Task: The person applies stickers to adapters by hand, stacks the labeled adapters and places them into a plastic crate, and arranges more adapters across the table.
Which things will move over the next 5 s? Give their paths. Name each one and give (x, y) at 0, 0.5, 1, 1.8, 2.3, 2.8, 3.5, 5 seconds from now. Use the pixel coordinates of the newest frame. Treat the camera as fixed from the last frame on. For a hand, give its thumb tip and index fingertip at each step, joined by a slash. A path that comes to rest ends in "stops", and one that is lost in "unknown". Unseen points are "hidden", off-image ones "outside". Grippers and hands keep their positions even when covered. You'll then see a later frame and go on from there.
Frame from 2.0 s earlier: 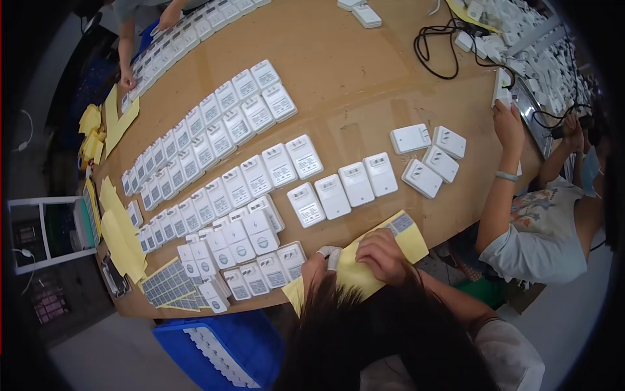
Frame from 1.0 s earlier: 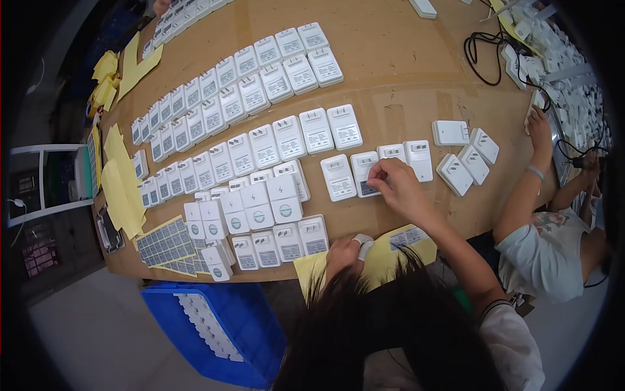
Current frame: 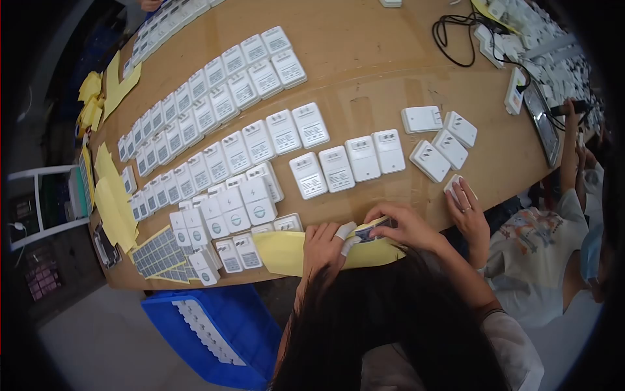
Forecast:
yellow sticker backing sheet: (337, 251) (357, 250) (360, 241) (356, 245) (352, 242) (352, 243) (380, 239) (361, 224)
silver sticker: (365, 234) (368, 230) (378, 202) (365, 171) stops
silver sticker: hidden hidden hidden hidden hidden (388, 217) (396, 217) (394, 159)
left hand: (356, 241)/(352, 225) (352, 227)/(351, 225) (354, 221)/(352, 220) (356, 226)/(355, 226) (347, 229)/(347, 228) (381, 225)/(382, 207) (381, 213)/(387, 212) (367, 203)/(362, 165)
right hand: (372, 235)/(370, 222) (384, 232)/(378, 221) (385, 202)/(388, 196) (369, 164)/(371, 162) (384, 173)/(402, 149) (398, 220)/(397, 206) (414, 215)/(410, 208) (396, 163)/(401, 148)

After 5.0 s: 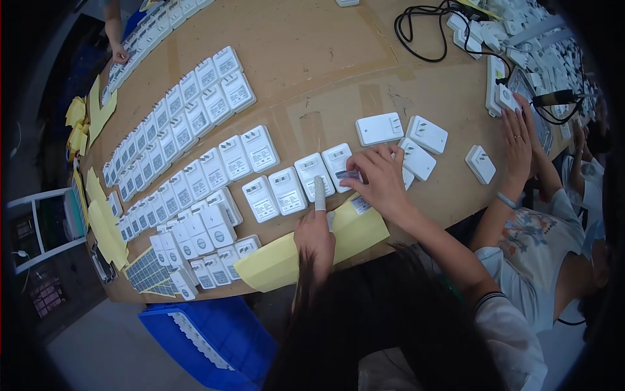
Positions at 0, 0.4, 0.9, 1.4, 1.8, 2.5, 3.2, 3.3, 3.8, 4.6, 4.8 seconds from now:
yellow sticker backing sheet: (317, 244) (309, 246) (348, 269) (320, 295) (314, 292) (339, 298) (348, 303) (337, 301) (322, 299) (316, 291) (313, 292)
white adapter: (313, 177) (315, 177) (289, 197) stops
white adapter: (340, 166) (341, 159) (317, 186) stops
white adapter: (405, 177) (405, 177) (405, 177) (326, 243) (290, 249) stops
white adapter: (418, 158) (418, 158) (418, 158) (349, 236) (313, 240) stops
white adapter: (427, 134) (427, 134) (427, 134) (373, 223) (340, 232) stops
white adapter: (379, 128) (379, 128) (379, 128) (379, 128) (379, 130) (367, 222) stops
silver sticker: (316, 186) (319, 186) (291, 206) stops
silver sticker: (348, 176) (345, 167) (320, 195) stops
silver sticker: (360, 204) (354, 204) (385, 242) (359, 258) (323, 272) (361, 280) (345, 296) (335, 291) (291, 267) stops
left hand: (324, 222)/(315, 184) (316, 225)/(315, 183) (349, 244)/(341, 216) (337, 262)/(321, 257) (303, 283)/(288, 271) (343, 285)/(338, 273) (329, 292)/(336, 284) (316, 290)/(322, 284) (304, 296)/(305, 289) (298, 277)/(297, 271) (297, 281)/(298, 275)
right hand: (346, 183)/(351, 166) (341, 170)/(347, 136) (410, 127)/(415, 103) (361, 237)/(364, 213) (368, 152)/(373, 122) (366, 274)/(362, 265) (355, 290)/(348, 290) (342, 298)/(338, 297) (293, 264)/(294, 259) (292, 264)/(290, 261) (293, 264)/(289, 261)

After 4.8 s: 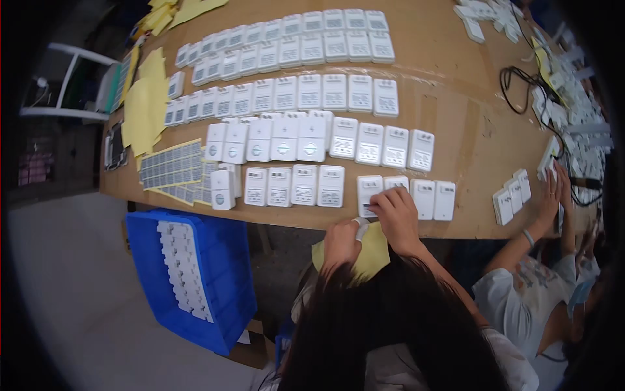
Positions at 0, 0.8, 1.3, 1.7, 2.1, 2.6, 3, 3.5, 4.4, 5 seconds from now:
yellow sticker backing sheet: (363, 251) (112, 137) (148, 102) stops
sheet of silver stickers: (171, 164) (171, 164) (178, 167) (183, 154) (305, 156) (333, 192) (317, 197) (302, 195) (308, 195) (329, 196)
silver sticker: hidden hidden hidden hidden hidden (397, 211) (404, 229) (405, 208) (402, 205) hidden
left hand: (362, 231)/(363, 226) (121, 122)/(124, 120) (150, 135)/(142, 119) (212, 205)/(217, 193) (346, 199)/(348, 186) (371, 211)/(380, 197) (345, 213)/(364, 207) (299, 214)/(311, 204) (304, 214)/(316, 204) (331, 223)/(343, 210)
right hand: (374, 209)/(375, 203) (317, 191)/(311, 181) (198, 157)/(196, 140) (199, 140)/(202, 132) (374, 214)/(374, 188) (407, 218)/(408, 207) (409, 229)/(413, 225) (406, 207)/(408, 203) (403, 207)/(406, 203) (383, 228)/(385, 211)

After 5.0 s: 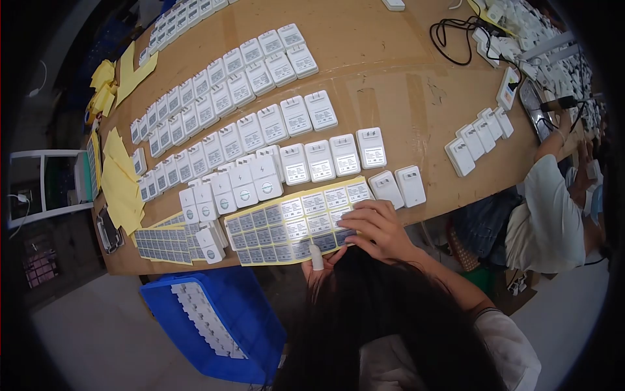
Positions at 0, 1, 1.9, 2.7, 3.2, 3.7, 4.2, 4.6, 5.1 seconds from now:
sheet of silver stickers: (298, 223) (291, 191) (291, 194) (292, 194) (292, 195) (286, 191) (279, 192) (308, 192) (329, 212)
left hand: (308, 247)/(316, 229) (356, 223)/(343, 190) (368, 214)/(349, 183) (368, 213)/(349, 183) (363, 214)/(349, 183) (312, 214)/(320, 202) (299, 217)/(306, 214) (333, 218)/(344, 214) (349, 228)/(370, 212)
right hand: (352, 238)/(345, 225) (367, 210)/(376, 197) (379, 201)/(382, 198) (372, 204)/(377, 199) (373, 197)/(392, 186) (363, 208)/(369, 201) (334, 171)/(340, 153) (374, 211)/(373, 185) (391, 215)/(389, 204)

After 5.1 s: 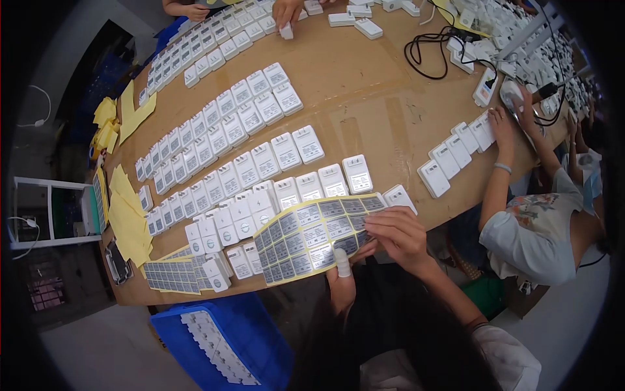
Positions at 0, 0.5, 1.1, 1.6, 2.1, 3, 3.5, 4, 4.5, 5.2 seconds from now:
sheet of silver stickers: (317, 238) (325, 237) (310, 237) (309, 237) (311, 237) (331, 230) (328, 228) (329, 227) (319, 230) (151, 360)
silver sticker: (363, 238) (382, 264) (382, 223) (381, 219) hidden hidden hidden hidden (379, 222) (379, 222)
silver sticker: hidden hidden hidden hidden hidden (391, 241) (404, 213) stops
left hand: (336, 250)/(357, 234) (324, 258)/(340, 246) (306, 257)/(319, 245) (307, 257)/(319, 245) (336, 252)/(338, 247) (319, 258)/(335, 243) (297, 268)/(311, 250) (298, 265)/(312, 245) (290, 272)/(300, 254) (163, 375)/(167, 362)
right hand: (374, 235)/(370, 225) (391, 259)/(392, 255) (382, 216)/(384, 212) (380, 219)/(384, 214) (389, 218)/(401, 201) (402, 232)/(404, 231) (406, 205)/(410, 201) (403, 212)/(405, 198) (407, 213)/(410, 197) (312, 281)/(297, 256)

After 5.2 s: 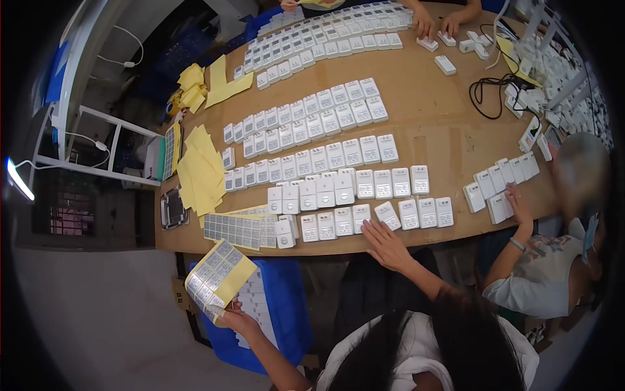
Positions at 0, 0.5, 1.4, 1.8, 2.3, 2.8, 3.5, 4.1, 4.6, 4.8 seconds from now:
sheet of silver stickers: (219, 280) (185, 207) (214, 194) stops
white adapter: (408, 214) (408, 214) (406, 211) (402, 229) (379, 213) (388, 230) stops
white adapter: (444, 211) (444, 212) (433, 221) stops
white adapter: (310, 228) (310, 228) (310, 228) (309, 227) (307, 230) (326, 238) (330, 226) (335, 224) (314, 230) (319, 224)
white adapter: (326, 225) (326, 225) (326, 225) (326, 225) (326, 225) (326, 225) hidden hidden (300, 222) (305, 219)
white adapter: (361, 217) (361, 217) (361, 217) (361, 217) (361, 217) (362, 216) (350, 240) (350, 247) (370, 220) (358, 220)
left hand: (208, 304)/(217, 294) (177, 217)/(184, 213) (292, 241)/(270, 227) (327, 251)/(315, 228) (312, 241)/(307, 225) (326, 224)/(307, 211) (330, 218)/(312, 213) (337, 231)/(324, 222) (314, 233)/(297, 231) (318, 226)/(304, 225)
right hand: (368, 252)/(364, 228) (432, 229)/(442, 211) (400, 233)/(408, 218) (395, 243)/(406, 231) (375, 214)/(393, 194) (357, 242)/(358, 224) (353, 234)/(356, 219) (348, 249)/(348, 227) (362, 221)/(371, 210) (347, 215)/(354, 207)

